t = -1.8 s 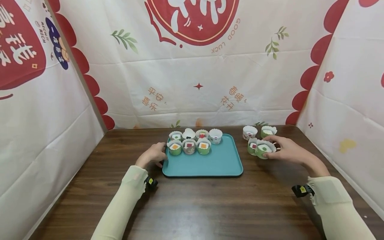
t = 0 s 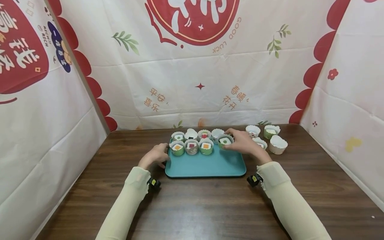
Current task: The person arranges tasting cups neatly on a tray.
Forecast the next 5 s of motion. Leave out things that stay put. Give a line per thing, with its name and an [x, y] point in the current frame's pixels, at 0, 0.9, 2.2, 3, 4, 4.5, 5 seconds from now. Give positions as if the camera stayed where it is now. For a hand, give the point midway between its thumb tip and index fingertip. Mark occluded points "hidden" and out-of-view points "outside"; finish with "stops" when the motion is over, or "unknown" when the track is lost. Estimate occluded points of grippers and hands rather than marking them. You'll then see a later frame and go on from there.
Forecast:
right hand: [229, 140] [227, 143] [229, 144] [230, 143] [260, 128] [280, 129] [284, 135]

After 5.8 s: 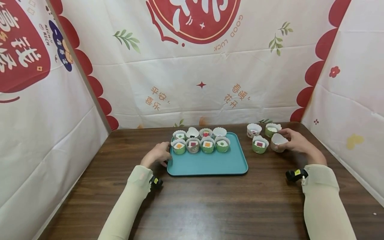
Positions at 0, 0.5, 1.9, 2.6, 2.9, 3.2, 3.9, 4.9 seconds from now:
pale paper cup with red-dotted sushi: [279, 143] [279, 143] [270, 129] [253, 131] [245, 133] [240, 134] [233, 135] [211, 144]
right hand: [284, 140] [286, 140] [273, 127] [257, 129] [250, 130] [245, 132] [237, 134] [215, 144]

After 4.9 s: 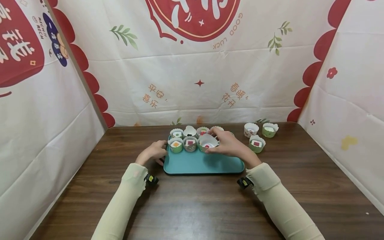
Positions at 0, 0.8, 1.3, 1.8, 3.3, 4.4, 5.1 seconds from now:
pale paper cup with red-dotted sushi: [208, 143] [178, 156] [174, 158] stops
right hand: [213, 143] [182, 155] [178, 157] [181, 158] [183, 154] [185, 152] [188, 142]

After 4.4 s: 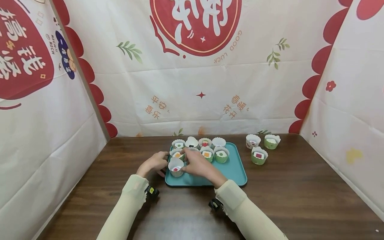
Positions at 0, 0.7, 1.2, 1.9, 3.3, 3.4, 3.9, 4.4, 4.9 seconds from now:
right hand: [186, 162] [189, 152] [211, 146] [253, 137] [262, 150] stops

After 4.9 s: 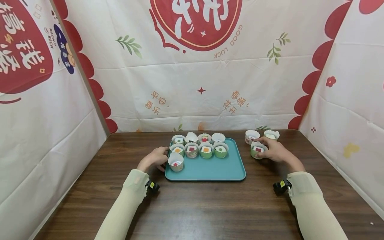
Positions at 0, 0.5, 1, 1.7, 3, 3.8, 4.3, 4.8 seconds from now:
green paper cup with red-square sushi: [259, 150] [260, 149] [261, 149] [259, 146] [244, 146] [230, 150] [220, 153] [206, 158]
right hand: [261, 148] [263, 147] [264, 146] [262, 144] [248, 145] [233, 149] [223, 152] [208, 157]

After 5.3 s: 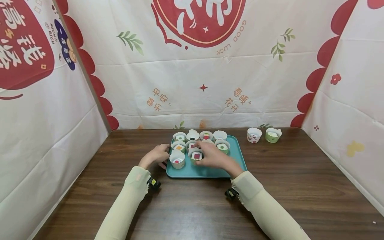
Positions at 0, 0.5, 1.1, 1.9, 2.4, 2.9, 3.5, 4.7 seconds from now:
right hand: [200, 155] [196, 155] [196, 156] [197, 156] [198, 156] [204, 149] [223, 133] [279, 136]

